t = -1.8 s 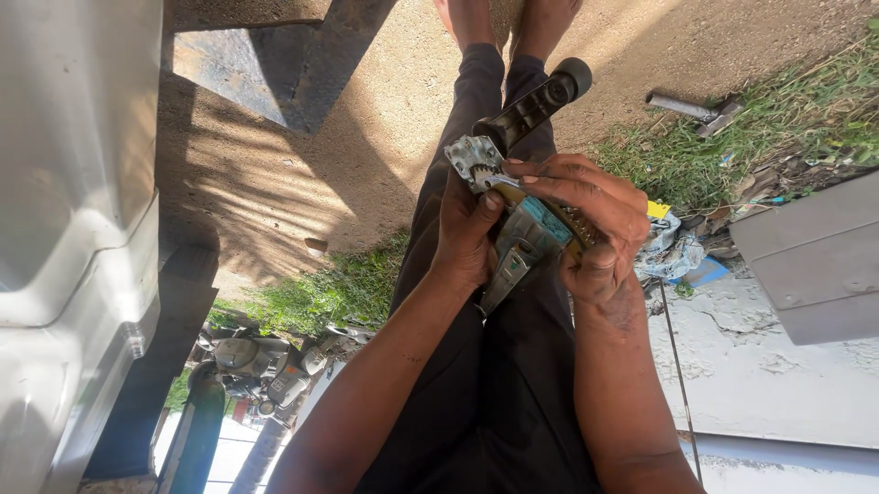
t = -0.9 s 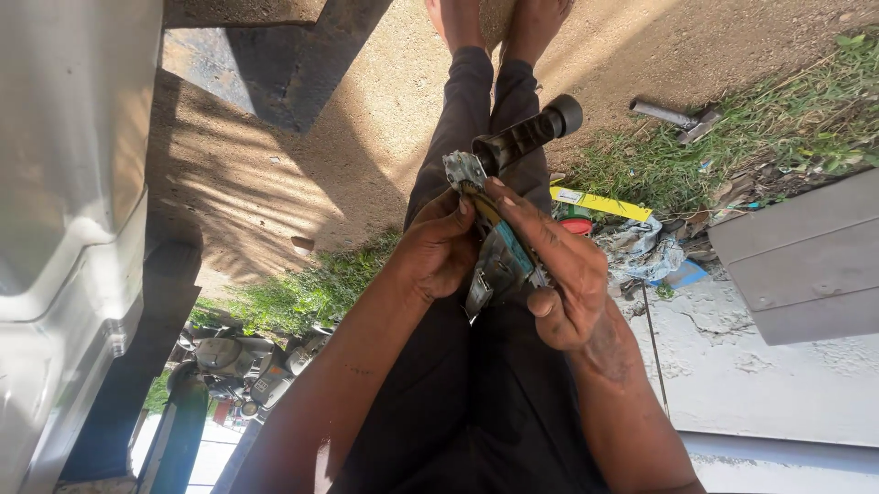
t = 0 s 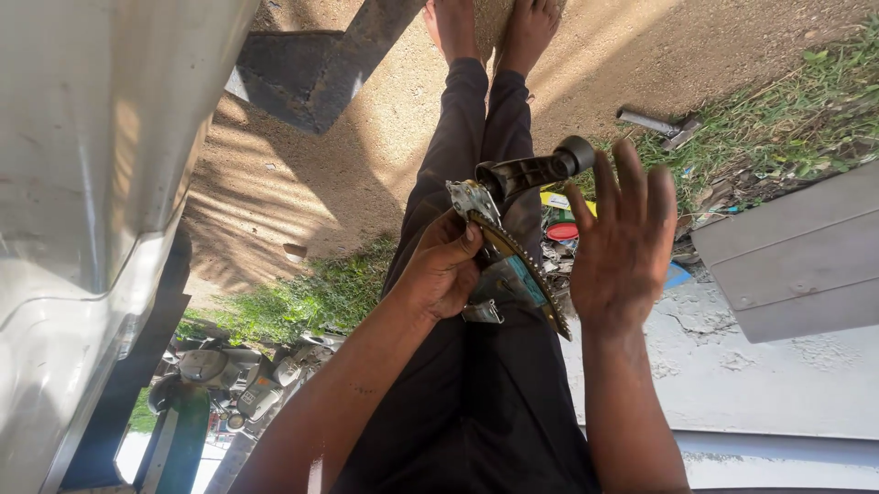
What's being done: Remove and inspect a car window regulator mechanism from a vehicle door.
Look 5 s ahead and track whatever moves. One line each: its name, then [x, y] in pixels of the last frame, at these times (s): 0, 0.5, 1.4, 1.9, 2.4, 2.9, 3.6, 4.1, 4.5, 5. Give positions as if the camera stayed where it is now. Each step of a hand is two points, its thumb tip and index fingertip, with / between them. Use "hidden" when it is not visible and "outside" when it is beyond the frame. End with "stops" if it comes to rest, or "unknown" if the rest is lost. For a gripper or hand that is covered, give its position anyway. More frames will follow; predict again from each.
metal window regulator with toothed gear and black crank: [505, 261] [493, 262] [495, 257] [492, 251] [488, 243] [488, 241] [477, 229] [443, 262] [420, 271] [429, 253]
left hand: [477, 226]/[487, 212] [462, 222]/[475, 212] [457, 214]/[478, 207] [460, 209]/[479, 206] [456, 200]/[472, 201] [455, 198]/[472, 196] [436, 194]/[461, 185] [415, 229]/[421, 182] [431, 299]/[425, 187] [423, 269]/[439, 180]
right hand: [663, 314]/[653, 181] [580, 228]/[530, 221] [511, 237]/[504, 234] [555, 240]/[548, 215] [532, 121]/[518, 87] [496, 78]/[483, 66] [547, 317]/[508, 226] [496, 359]/[473, 306] [437, 415]/[433, 353] [417, 374]/[466, 233]

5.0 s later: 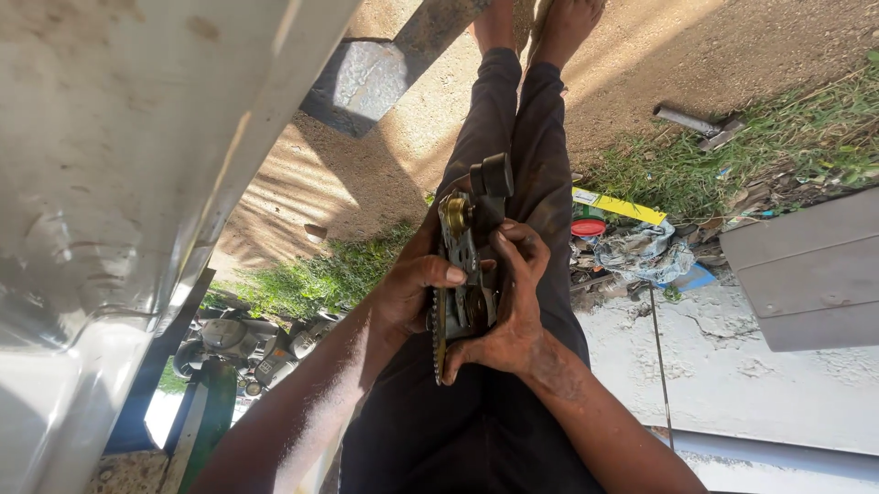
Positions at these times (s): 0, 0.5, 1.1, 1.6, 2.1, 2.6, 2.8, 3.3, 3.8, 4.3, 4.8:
metal window regulator with toothed gear and black crank: [460, 261] [496, 214] [490, 272] [382, 227] [387, 156] [392, 140] [346, 97] [349, 107] [433, 179] [606, 261] [699, 312]
left hand: [455, 278]/[472, 185] [440, 172]/[489, 190] [469, 230]/[471, 192] [333, 256]/[310, 262] [355, 195]/[318, 156] [336, 103]/[303, 77] [296, 123]/[274, 91] [295, 130]/[299, 112] [399, 214]/[387, 183] [551, 271]/[541, 249] [642, 304]/[629, 279]
right hand: [442, 376]/[498, 243] [531, 365]/[484, 302] [547, 380]/[515, 291] [426, 279]/[436, 232] [430, 212]/[463, 180] [426, 181]/[449, 128] [416, 158]/[439, 91] [424, 143]/[440, 108] [465, 242]/[483, 202] [588, 324]/[605, 280] [806, 362]/[801, 266]

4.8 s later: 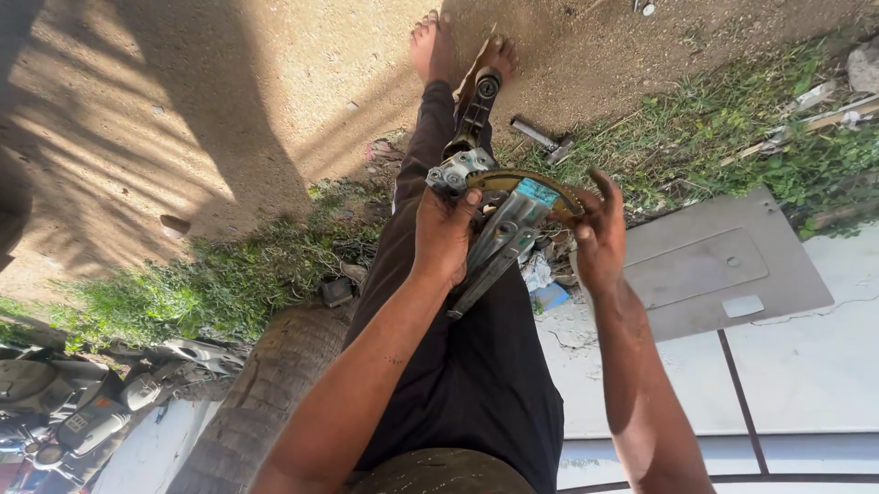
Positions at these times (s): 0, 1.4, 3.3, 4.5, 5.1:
metal window regulator with toothed gear and black crank: [519, 203] [518, 191] [474, 234] [426, 212] [413, 209]
left hand: [475, 190]/[468, 178] [502, 184]/[487, 178] [443, 194]/[450, 188] [402, 170]/[422, 169] [392, 166]/[409, 166]
right hand: [587, 229]/[588, 173] [516, 204]/[527, 182] [454, 136]/[450, 80] [432, 271]/[453, 156] [431, 288]/[428, 172]

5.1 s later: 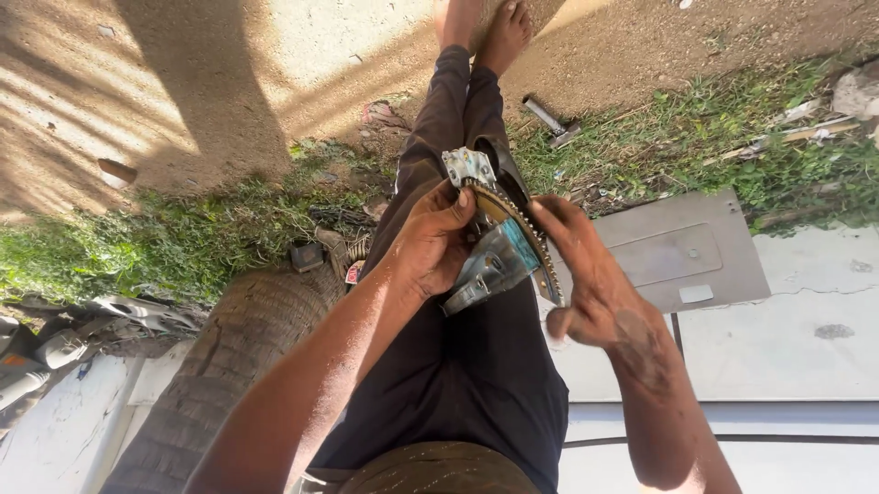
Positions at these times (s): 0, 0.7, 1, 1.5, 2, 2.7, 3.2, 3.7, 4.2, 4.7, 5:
metal window regulator with toothed gear and black crank: [503, 244] [498, 239] [499, 240] [508, 237] [470, 208] [387, 206] [354, 2] outside outside outside outside
left hand: [469, 186]/[481, 184] [479, 184]/[491, 179] [475, 181]/[491, 176] [490, 180]/[506, 171] [408, 233]/[398, 206] [421, 280]/[414, 259] [352, 113]/[358, 92] [326, 80]/[338, 68] [244, 52]/[280, 48] outside outside
right hand: [547, 351]/[535, 210] [519, 337]/[534, 199] [533, 341]/[534, 198] [570, 312]/[514, 193] [520, 228]/[496, 190] [379, 215]/[384, 134] [345, 11]/outside outside outside outside outside

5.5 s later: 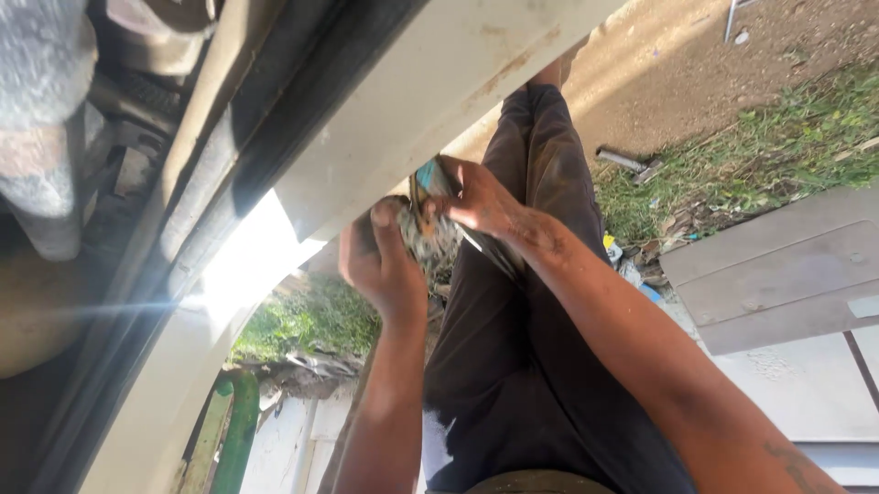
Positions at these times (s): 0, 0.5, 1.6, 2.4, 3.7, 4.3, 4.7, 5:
metal window regulator with toothed gear and black crank: [429, 220] [413, 220] [449, 208] [423, 218] [418, 220] [430, 228] [427, 220] [423, 218]
left hand: [380, 207]/[385, 198] [357, 202]/[363, 183] [413, 204]/[421, 216] [339, 267]/[377, 251] [351, 234]/[367, 238] [408, 302]/[386, 256] [367, 243]/[403, 258] [417, 264]/[413, 246]
right hand: [421, 206]/[423, 166] [403, 207]/[404, 164] [454, 193]/[435, 166] [416, 202]/[409, 149] [404, 207]/[410, 180] [409, 190]/[428, 193] [417, 201]/[416, 174] [415, 202]/[405, 165]

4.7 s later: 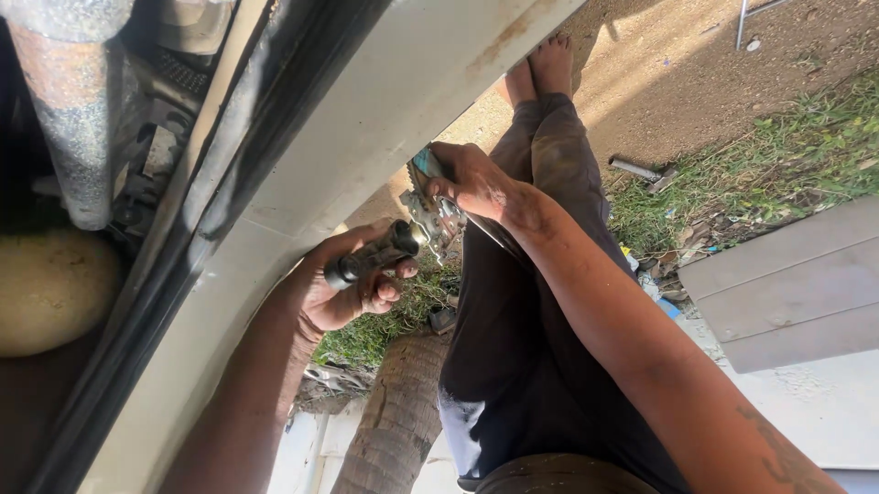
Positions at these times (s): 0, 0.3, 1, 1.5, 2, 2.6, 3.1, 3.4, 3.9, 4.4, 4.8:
metal window regulator with toothed gear and black crank: [431, 209] [428, 208] [425, 207] [426, 213] [434, 215] [415, 230] [417, 228] [426, 222] [426, 229] [421, 228] [420, 233]
left hand: [371, 227]/[407, 245] [421, 252]/[418, 235] [370, 213]/[408, 238] [368, 272]/[389, 238] [369, 223]/[395, 225] [352, 253]/[365, 253] [362, 226]/[375, 220] [375, 203]/[384, 200] [370, 193]/[394, 198] [360, 192]/[385, 209] [361, 199]/[382, 203]
right hand: [421, 190]/[423, 168] [420, 191]/[412, 159] [424, 191]/[406, 161] [418, 202]/[413, 165] [423, 200]/[425, 168] [408, 226]/[410, 177] [405, 220]/[389, 159] [411, 204]/[402, 157] [416, 193]/[410, 154] [420, 231]/[411, 185] [423, 232]/[415, 199]

